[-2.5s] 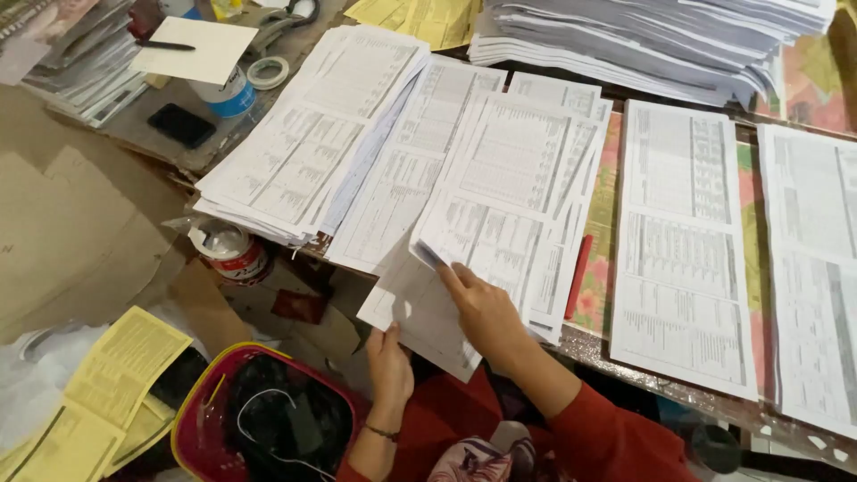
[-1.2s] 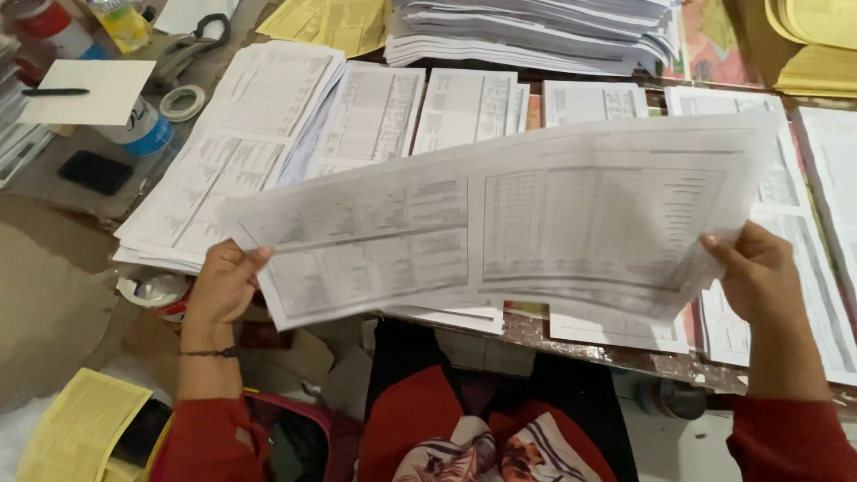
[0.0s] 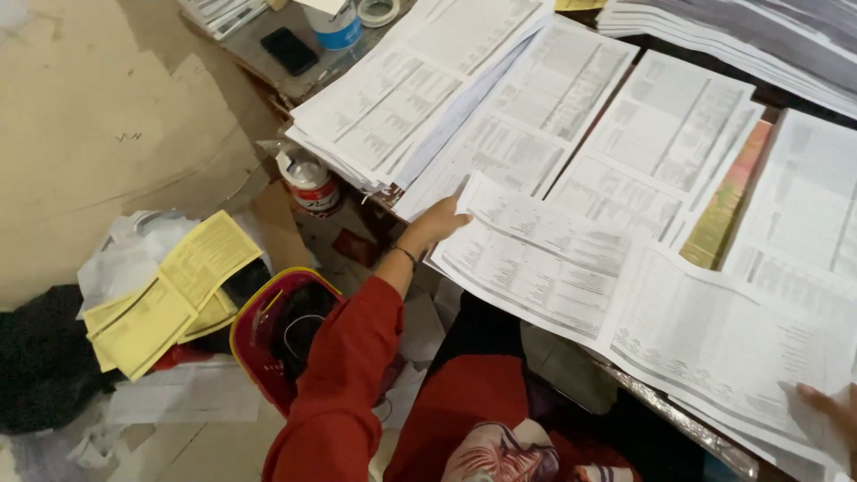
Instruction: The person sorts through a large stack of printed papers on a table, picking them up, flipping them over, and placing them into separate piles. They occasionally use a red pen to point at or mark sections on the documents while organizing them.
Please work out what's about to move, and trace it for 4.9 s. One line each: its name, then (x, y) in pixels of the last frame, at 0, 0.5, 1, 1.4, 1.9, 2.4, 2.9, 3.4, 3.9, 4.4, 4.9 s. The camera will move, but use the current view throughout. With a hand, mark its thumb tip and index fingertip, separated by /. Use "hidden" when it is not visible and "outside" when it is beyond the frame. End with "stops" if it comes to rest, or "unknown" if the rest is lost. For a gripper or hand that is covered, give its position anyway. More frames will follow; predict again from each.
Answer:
set of printed white forms: (627, 295) (617, 296) (496, 61) (435, 57) (432, 67) hidden hidden hidden (426, 62) stops
set of printed white forms: outside outside outside outside outside outside outside outside outside outside (769, 212)
left hand: (475, 214)/(458, 197) (454, 227)/(466, 216) (351, 164)/(355, 150) (358, 152)/(352, 159) (354, 165)/(352, 153) unknown

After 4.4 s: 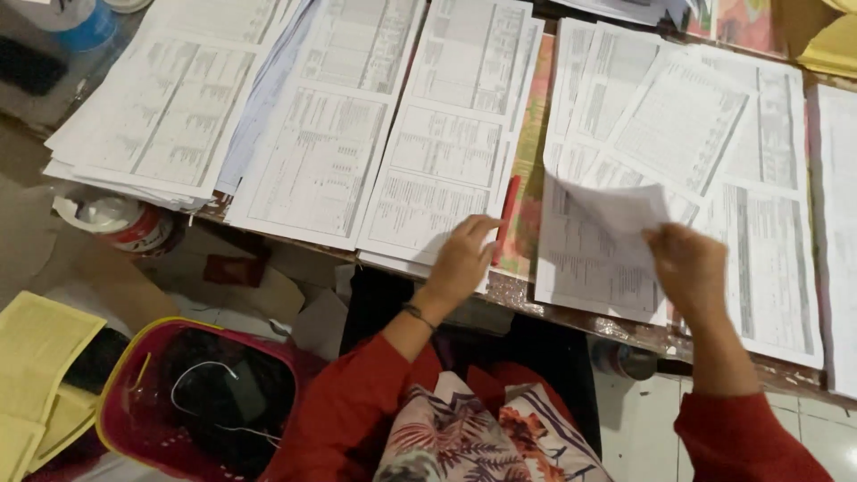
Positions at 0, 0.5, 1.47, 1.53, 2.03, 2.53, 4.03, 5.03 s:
set of printed white forms: (643, 161) (544, 128) (484, 113) (488, 116) (504, 112) (619, 48) (373, 239) (479, 176)
left hand: (499, 245)/(504, 226) (393, 265)/(393, 245) (334, 246)/(322, 227) (333, 245)/(319, 230) (319, 223)/(332, 194) (392, 265)/(414, 247) (173, 309)/(173, 282) (279, 162)/(266, 149)
right hand: (652, 231)/(651, 250) (456, 217)/(457, 218) (496, 178)/(501, 166) (505, 177)/(508, 170) (547, 171)/(561, 162) (664, 102)/(659, 79) (627, 193)/(618, 188) (653, 241)/(660, 215)

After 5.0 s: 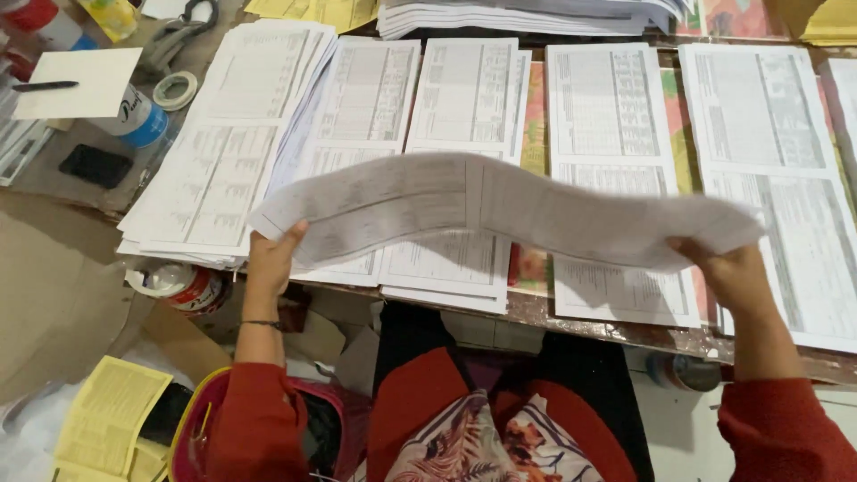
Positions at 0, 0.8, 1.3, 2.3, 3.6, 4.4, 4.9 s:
set of printed white forms: (489, 208) (476, 263) (483, 262) (221, 114) hidden (237, 136) (237, 136)
set of printed white forms: hidden hidden hidden hidden outside outside (723, 183)
left hand: (303, 223)/(292, 212) (310, 248)/(301, 249) (315, 263)/(318, 250) (174, 242)/(175, 229) (749, 342)/(742, 309) (666, 301)/(664, 276) (598, 289)/(599, 289)
right hand: (676, 247)/(678, 220) (654, 250)/(662, 237) (635, 261)/(644, 261) (641, 261)/(635, 250) outside outside (637, 292)/(626, 278)

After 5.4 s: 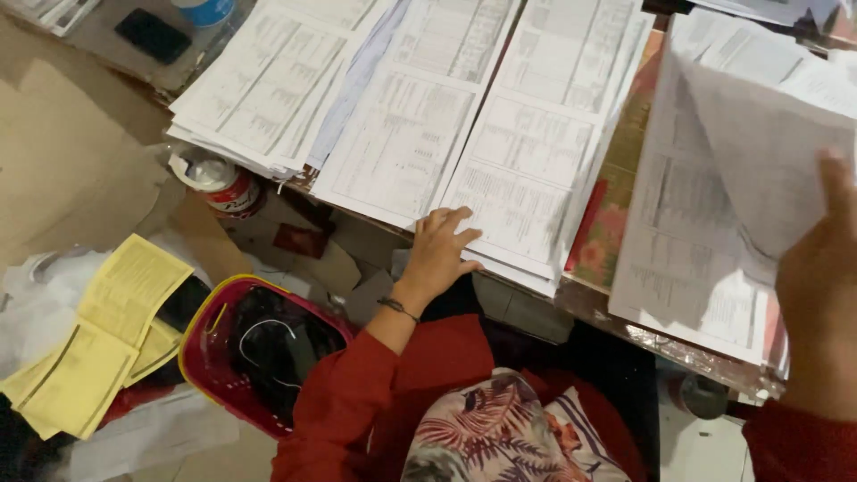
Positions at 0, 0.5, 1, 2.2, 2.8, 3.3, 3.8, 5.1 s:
set of printed white forms: (689, 174) (565, 125) (565, 128) (583, 137) (584, 133) (586, 136) hidden (507, 189)
left hand: (482, 268)/(478, 238) (461, 246)/(470, 238) (478, 216)/(482, 203) (393, 227)/(387, 216) (391, 229)/(387, 218) (377, 189)/(386, 179) (462, 254)/(494, 236) (401, 286)/(403, 278)

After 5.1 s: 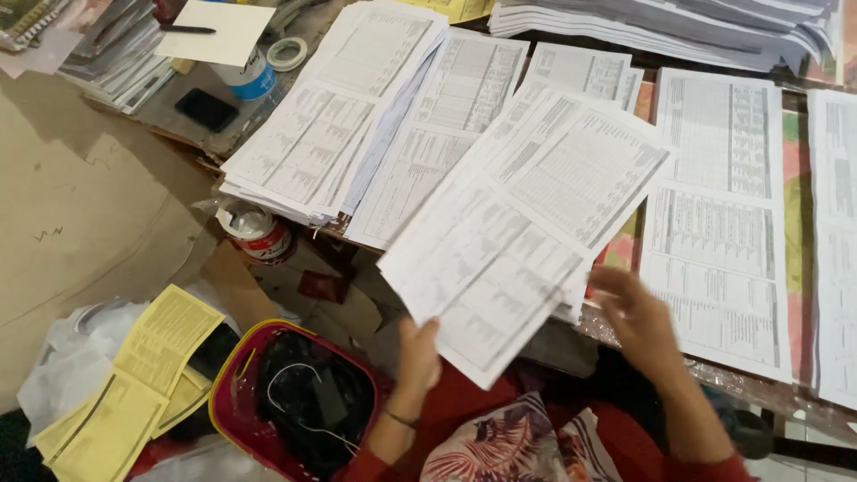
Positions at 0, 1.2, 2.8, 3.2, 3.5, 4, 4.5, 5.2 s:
set of printed white forms: (529, 225) (606, 195) (568, 286) (441, 182) (378, 167) (357, 158) (341, 111) (321, 118)
left hand: (434, 320)/(435, 313) (372, 207)/(374, 197) (403, 280)/(412, 270) (323, 266)/(324, 250) (259, 253)/(284, 240) (294, 293)/(293, 277) (305, 218)/(290, 195) (383, 231)/(384, 209)

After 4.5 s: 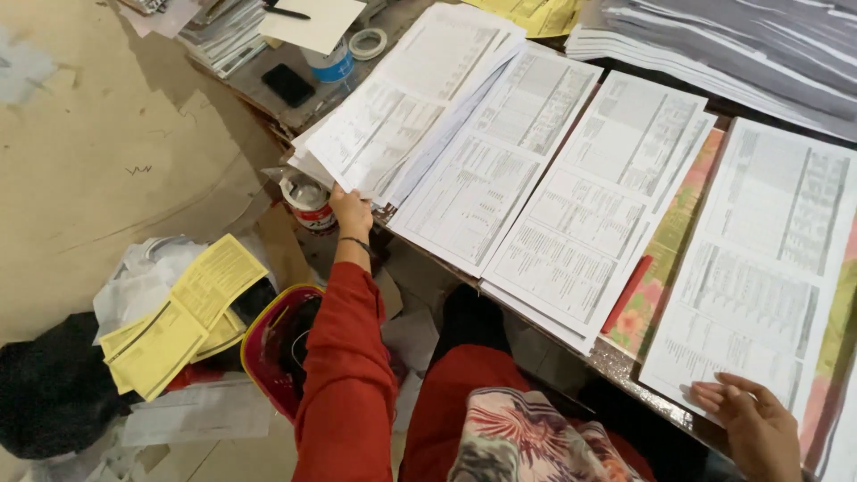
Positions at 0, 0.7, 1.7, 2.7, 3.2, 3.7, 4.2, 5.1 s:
set of printed white forms: (408, 96) (391, 99) stops
set of printed white forms: hidden outside outside outside (784, 263) (678, 197) (602, 196) (684, 202)
left hand: (356, 191)/(347, 167) (425, 217)/(430, 197) (785, 470)/(810, 446) (635, 388)/(647, 367) (624, 338)/(635, 318) (506, 301)/(511, 292) (522, 261)/(523, 239) (439, 229)/(459, 210)
right hand: (730, 391)/(715, 384) (702, 382)/(691, 377) outside outside (763, 363)/(746, 369) (599, 262)/(597, 262) (562, 289)/(569, 281) (758, 254)/(788, 250)

